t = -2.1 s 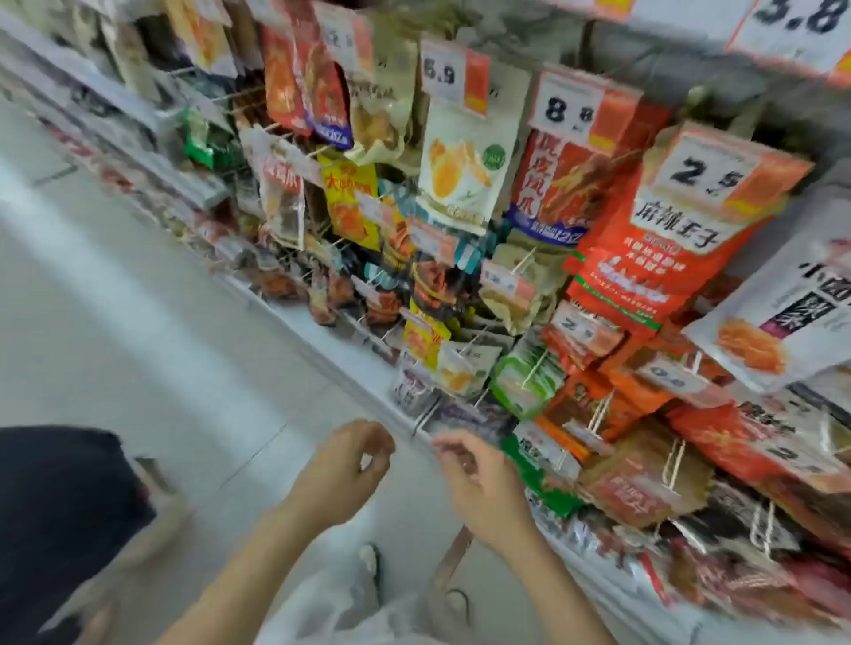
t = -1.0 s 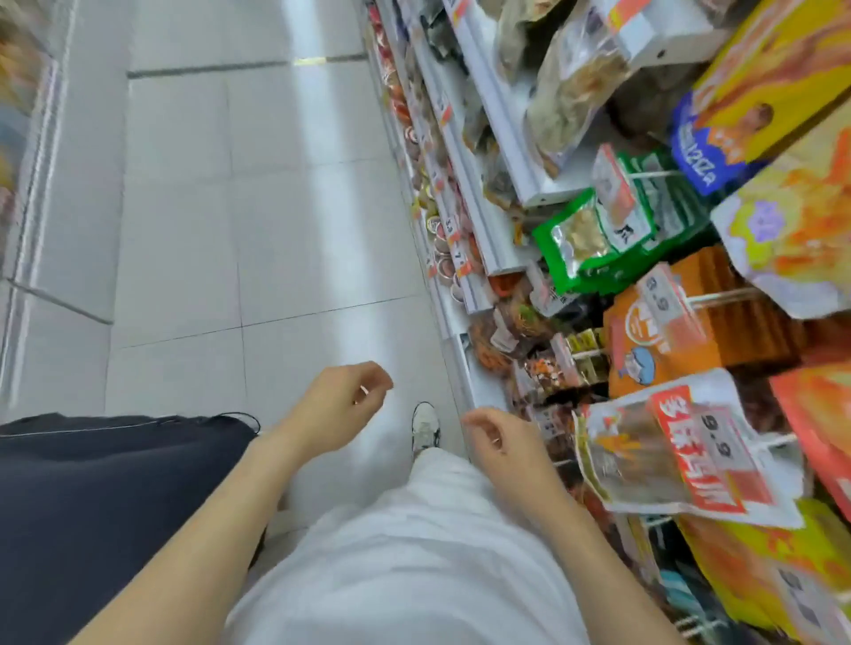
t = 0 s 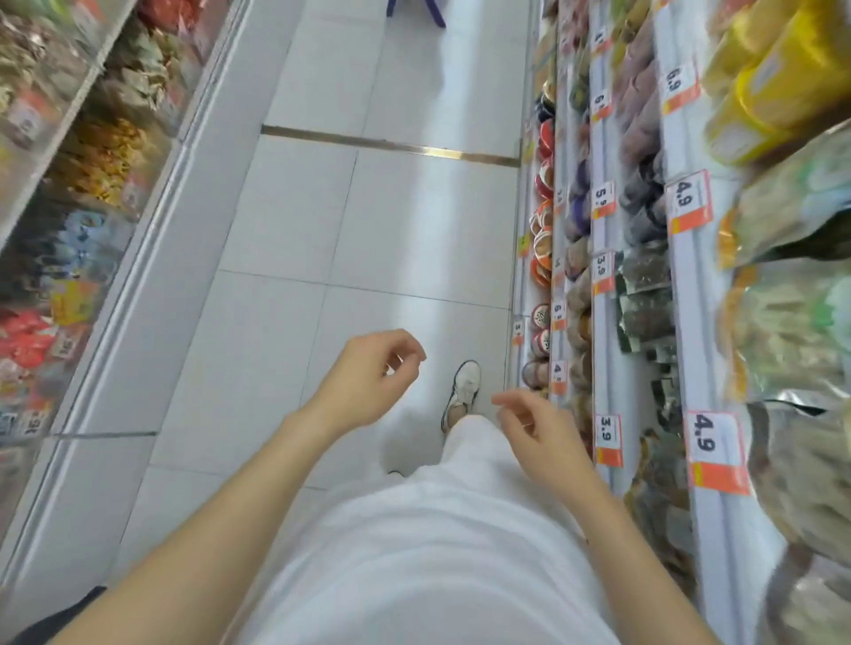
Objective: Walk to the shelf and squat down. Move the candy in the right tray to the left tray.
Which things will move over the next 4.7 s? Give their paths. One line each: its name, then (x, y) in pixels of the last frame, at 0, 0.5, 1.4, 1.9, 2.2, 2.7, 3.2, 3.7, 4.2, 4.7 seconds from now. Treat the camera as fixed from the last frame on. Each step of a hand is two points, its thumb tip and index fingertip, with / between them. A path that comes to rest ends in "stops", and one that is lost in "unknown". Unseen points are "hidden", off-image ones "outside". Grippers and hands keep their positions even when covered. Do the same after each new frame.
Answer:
left hand: (410, 361)/(421, 366) (410, 124)/(418, 126) outside outside outside outside outside outside outside outside
right hand: (507, 412)/(491, 404) (486, 90)/(472, 90) outside outside outside outside outside outside outside outside

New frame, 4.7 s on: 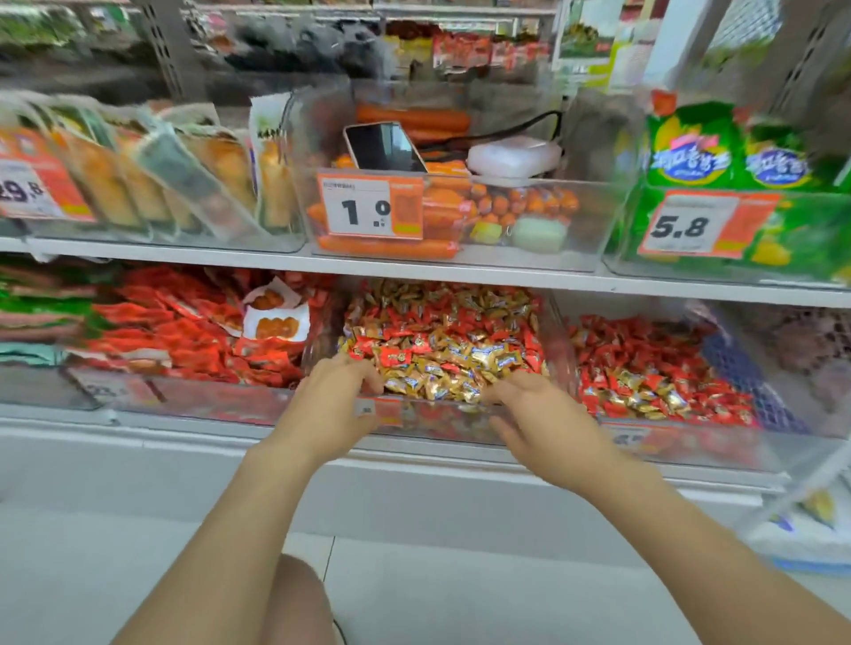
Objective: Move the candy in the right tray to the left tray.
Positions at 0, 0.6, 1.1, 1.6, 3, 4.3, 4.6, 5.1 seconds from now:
clear tray of mixed gold and red candies: (441, 352) (442, 350) (440, 372) (434, 377) stops
clear tray of mostly red candies: (665, 379) (665, 379) (665, 379) (670, 383) (675, 402) stops
gold wrapped candy: hidden hidden hidden hidden (655, 439) (681, 479) (678, 483) hidden
left hand: (376, 418)/(383, 393) (379, 392)/(383, 380) (398, 445)/(393, 422) (624, 427)/(612, 423) (624, 447)/(641, 445) (596, 487)/(583, 481) (600, 503)/(582, 481) (612, 451)/(619, 443)
right hand: (495, 417)/(484, 399) (489, 396)/(487, 403) (506, 452)/(487, 451) (691, 434)/(691, 417) (677, 440)/(661, 438) (689, 492)/(699, 489) (684, 494)/(698, 492) (697, 436)/(679, 438)

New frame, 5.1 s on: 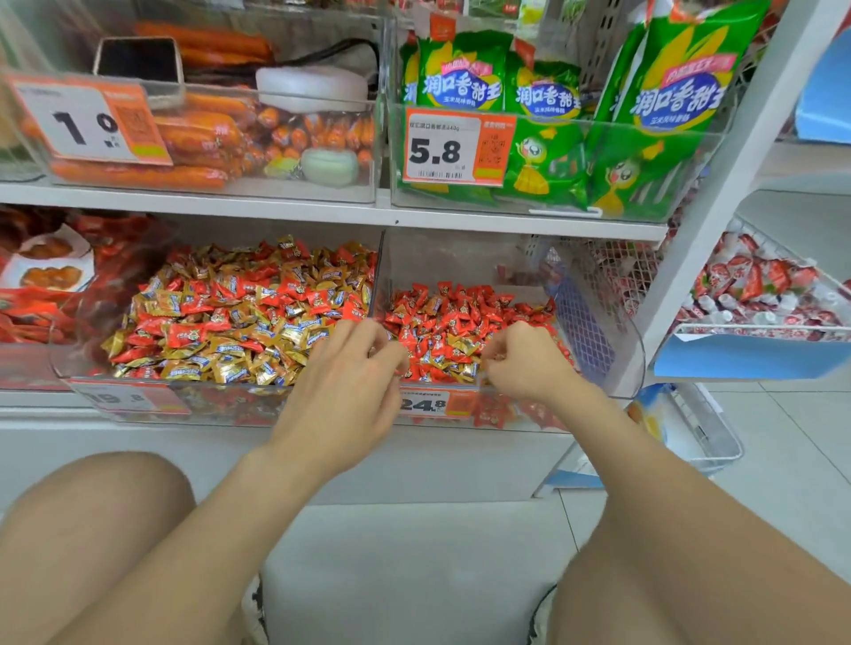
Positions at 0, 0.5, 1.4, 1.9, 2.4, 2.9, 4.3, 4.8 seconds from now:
red wrapped candy: hidden hidden (180, 433) (162, 405) (135, 406) hidden hidden hidden
handful of red wrapped candies: hidden hidden hidden hidden hidden hidden (525, 340) (538, 361)
left hand: (390, 381)/(399, 373) (382, 347)/(388, 331) (115, 414)/(86, 393) (90, 409)/(86, 413) (108, 424)/(94, 407) (306, 362)/(304, 372) (496, 332)/(502, 328) (497, 356)/(499, 351)
right hand: (500, 367)/(489, 371) (465, 352)/(461, 362) (180, 443)/(174, 430) (173, 407)/(172, 405) (154, 406)/(139, 389) (377, 307)/(358, 309) (546, 353)/(524, 349) (532, 395)/(521, 354)

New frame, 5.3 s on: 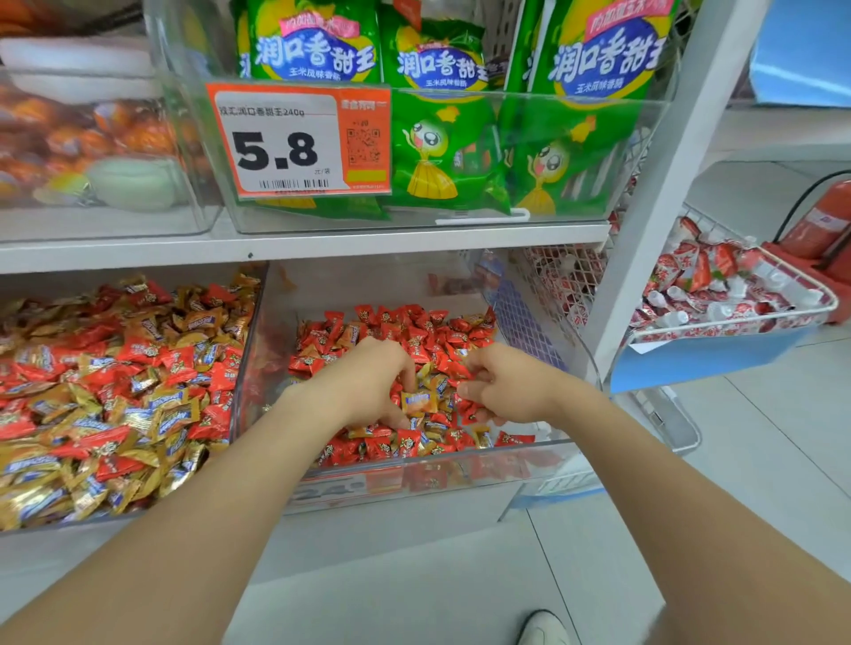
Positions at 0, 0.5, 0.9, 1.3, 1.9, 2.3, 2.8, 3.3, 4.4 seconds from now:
handful of red wrapped candies: (468, 386) (462, 365) (239, 344) hidden hidden hidden hidden hidden hidden
handful of red wrapped candies: hidden (400, 358) (141, 348) hidden hidden hidden hidden hidden hidden
left hand: (413, 431)/(411, 397) (386, 358)/(412, 357) (164, 362)/(174, 329) (134, 339)/(170, 333) (355, 350)/(332, 316) (373, 353)/(386, 328) (375, 419)/(405, 362) (420, 404)/(433, 345) (417, 363)/(395, 387)
right hand: (464, 386)/(473, 391) (462, 357)/(445, 355) (258, 336)/(234, 317) (277, 332)/(236, 327) (411, 343)/(404, 303) (398, 397)/(393, 345) (451, 426)/(419, 363) (452, 338)/(447, 347) (473, 366)/(459, 355)

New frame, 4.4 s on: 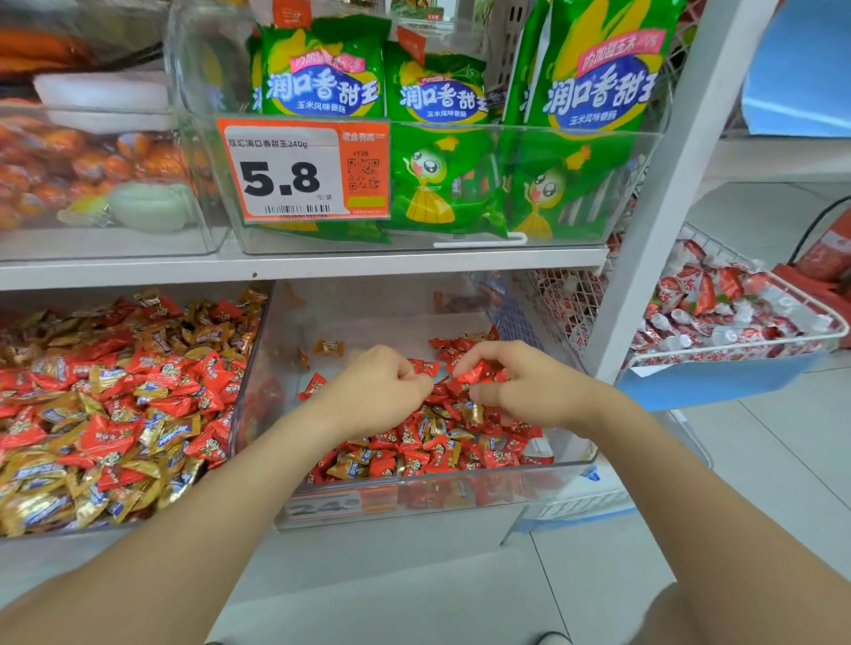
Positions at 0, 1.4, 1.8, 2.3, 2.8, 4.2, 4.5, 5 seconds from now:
handful of red wrapped candies: (473, 375) (457, 391) (463, 359) (163, 363) hidden hidden hidden hidden
handful of red wrapped candies: (423, 370) (435, 390) (410, 357) (140, 354) hidden hidden hidden hidden
left hand: (416, 382)/(394, 405) (435, 401)/(429, 392) (434, 355)/(415, 358) (153, 369)/(129, 343) (229, 362)/(236, 370) (427, 466)/(442, 441) (408, 426)/(429, 418) (390, 391)/(375, 412)
right hand: (472, 386)/(458, 374) (452, 416)/(450, 398) (448, 343)/(442, 347) (162, 362)/(160, 343) (336, 345)/(304, 348) (512, 440)/(505, 441) (493, 451)/(466, 400) (484, 412)/(465, 431)

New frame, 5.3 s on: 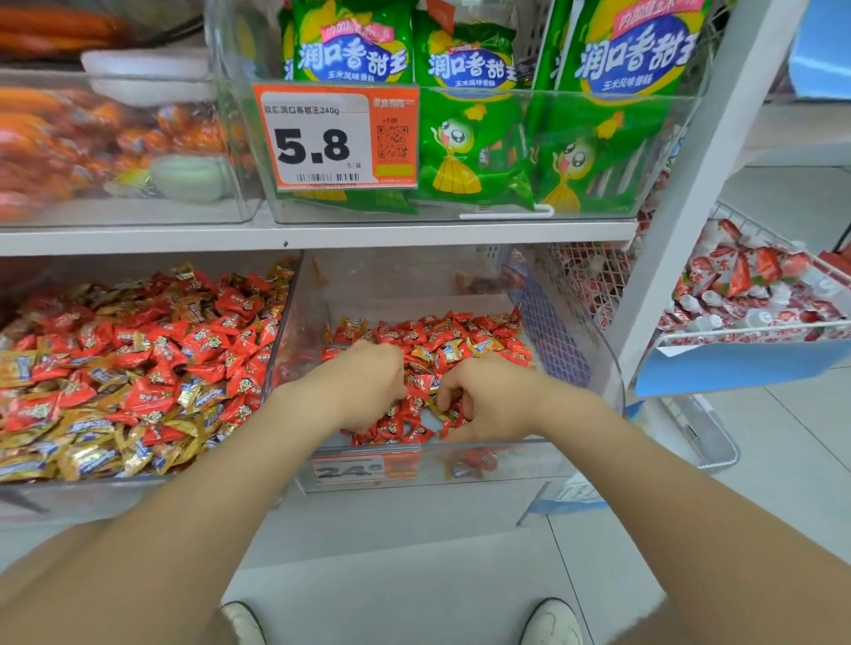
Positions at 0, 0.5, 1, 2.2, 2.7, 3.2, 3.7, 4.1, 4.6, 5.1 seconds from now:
handful of red wrapped candies: (453, 406) (447, 390) (438, 380) (442, 347) (223, 302) hidden hidden hidden hidden hidden
handful of red wrapped candies: hidden hidden hidden (394, 366) (186, 338) hidden hidden hidden hidden hidden
handful of red wrapped candies: hidden hidden hidden hidden hidden hidden hidden (489, 408) (508, 364) (508, 360)
left hand: (384, 379)/(383, 391) (369, 430)/(350, 396) (369, 413)/(366, 404) (397, 372)/(386, 373) (198, 315)/(190, 288) (177, 324)/(180, 287) (420, 421)/(417, 397) (479, 433)/(469, 414) (448, 414)/(451, 388) (422, 400)/(447, 405)
right hand: (443, 436)/(443, 409) (443, 363)/(428, 392) (426, 379)/(446, 410) (421, 356)/(437, 364) (234, 311)/(217, 291) (265, 318)/(253, 303) (515, 441)/(506, 405) (477, 434)/(490, 413) (512, 392)/(508, 389) (523, 362)/(499, 364)

